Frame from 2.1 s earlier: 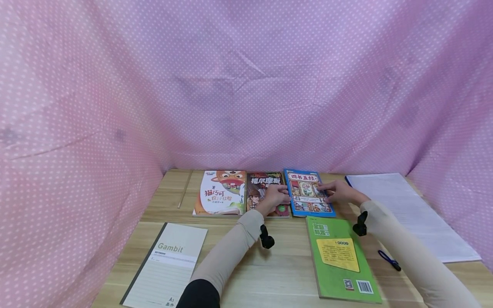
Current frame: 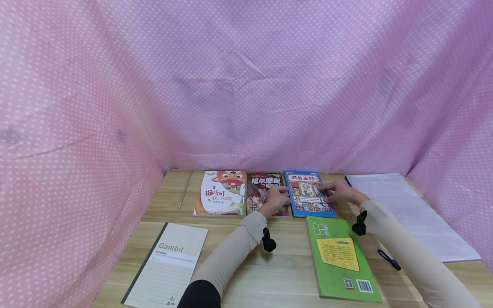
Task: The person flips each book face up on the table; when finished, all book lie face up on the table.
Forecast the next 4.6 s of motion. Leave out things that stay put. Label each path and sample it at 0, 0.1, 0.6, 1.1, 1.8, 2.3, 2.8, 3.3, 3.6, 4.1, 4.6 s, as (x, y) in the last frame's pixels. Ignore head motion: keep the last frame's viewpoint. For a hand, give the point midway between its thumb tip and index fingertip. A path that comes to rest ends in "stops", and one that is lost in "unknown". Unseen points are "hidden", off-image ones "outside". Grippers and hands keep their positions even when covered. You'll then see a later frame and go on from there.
green paperback book: (340, 256) (340, 256) (340, 256) (340, 256) (340, 256) (340, 256) (340, 256) (340, 256) (342, 255) (340, 255) (331, 253)
left hand: (290, 195) (290, 195) (290, 196) (290, 195) (296, 198) (300, 212) (307, 228) (310, 234) (311, 234) (309, 234) (301, 233)
right hand: (321, 196) (321, 196) (321, 196) (321, 196) (322, 196) (332, 203) (340, 215) (350, 231) (351, 234) (347, 234) (340, 229)

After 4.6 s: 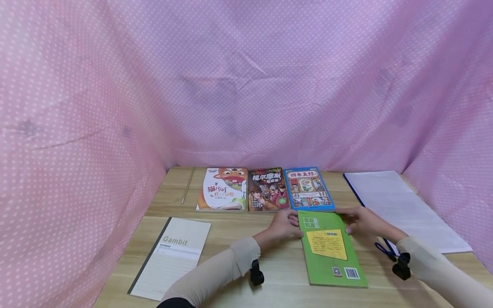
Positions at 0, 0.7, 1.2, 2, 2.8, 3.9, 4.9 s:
green paperback book: (330, 246) (329, 246) (329, 246) (329, 245) (329, 243) (327, 239) (321, 236)
right hand: (339, 223) (340, 224) (340, 225) (341, 222) (344, 213) (338, 205) (324, 201)

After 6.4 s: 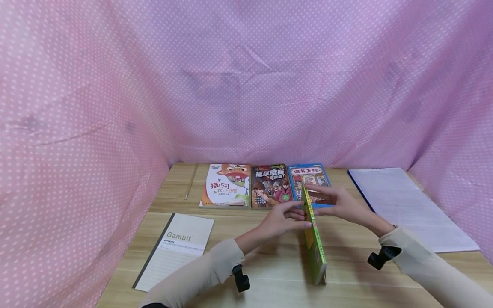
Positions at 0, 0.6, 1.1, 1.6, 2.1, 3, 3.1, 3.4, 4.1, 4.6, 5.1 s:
green paperback book: (313, 234) (305, 234) (299, 237) (293, 238) (289, 241) (289, 244) (291, 244) (293, 244) (299, 245) (308, 245) (314, 244)
left hand: (307, 214) (297, 214) (286, 217) (277, 220) (267, 227) (264, 236) (266, 237) (267, 237) (274, 238) (283, 239) (288, 237)
right hand: (309, 201) (299, 211) (293, 217) (292, 222) (294, 226) (297, 229) (298, 229) (300, 229) (305, 230) (313, 230) (319, 229)

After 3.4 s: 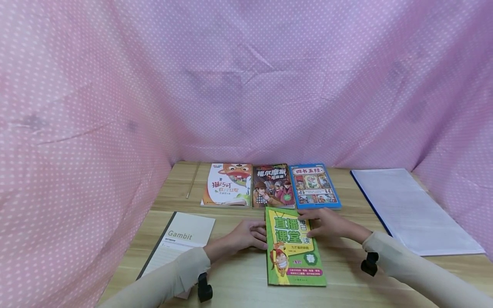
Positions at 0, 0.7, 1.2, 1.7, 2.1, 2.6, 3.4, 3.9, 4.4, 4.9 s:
green paperback book: (294, 245) (300, 245) (309, 245) (315, 245) (321, 244) (326, 244) stops
left hand: (267, 237) (275, 239) (284, 239) (289, 237) (294, 237) (299, 237) stops
right hand: (301, 229) (306, 230) (314, 230) (320, 229) (326, 229) (330, 229) stops

